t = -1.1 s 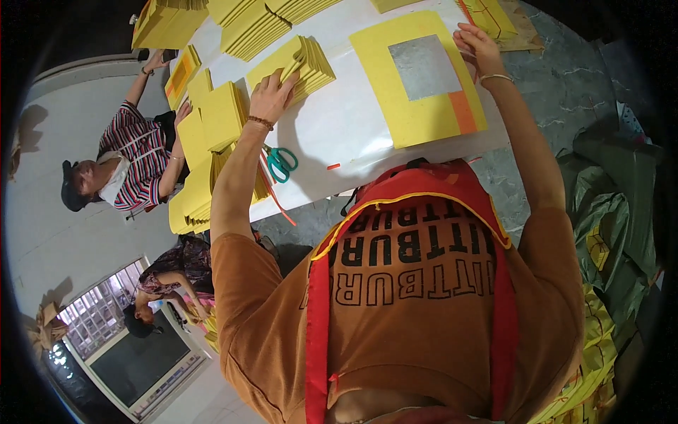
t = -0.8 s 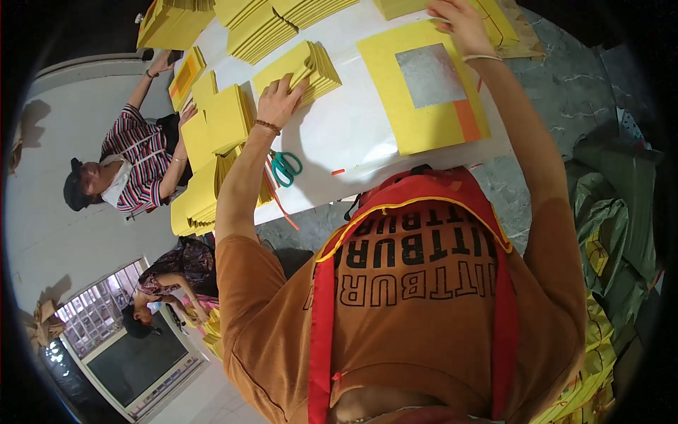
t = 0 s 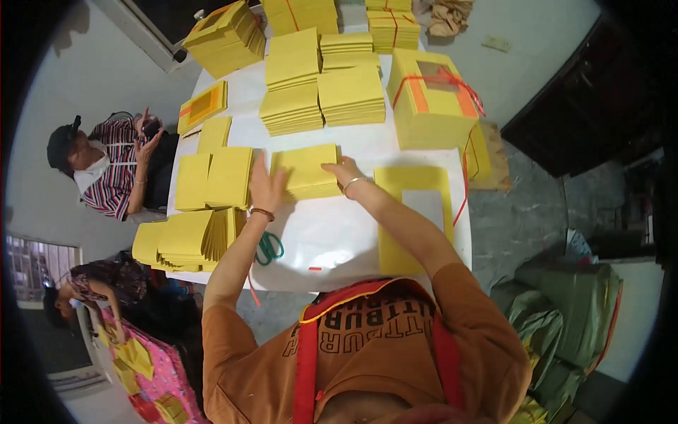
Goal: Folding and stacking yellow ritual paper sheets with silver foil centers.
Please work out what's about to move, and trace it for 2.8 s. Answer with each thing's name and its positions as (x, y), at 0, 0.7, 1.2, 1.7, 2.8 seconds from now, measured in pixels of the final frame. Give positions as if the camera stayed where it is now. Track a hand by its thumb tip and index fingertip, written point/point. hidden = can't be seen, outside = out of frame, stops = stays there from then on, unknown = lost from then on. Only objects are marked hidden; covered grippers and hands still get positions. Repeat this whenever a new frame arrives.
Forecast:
stack of folded yellow paper: (305, 172) (309, 172) (295, 155) (282, 105) (273, 24)
left hand: (289, 175)/(274, 156) (286, 167)/(296, 170) (255, 152)/(269, 148) (258, 120)/(272, 108) (260, 21)/(265, 23)
right hand: (321, 165)/(328, 159) (328, 163)/(331, 163) (317, 147)/(338, 135) (300, 118)/(336, 109) (343, 189)/(341, 163)

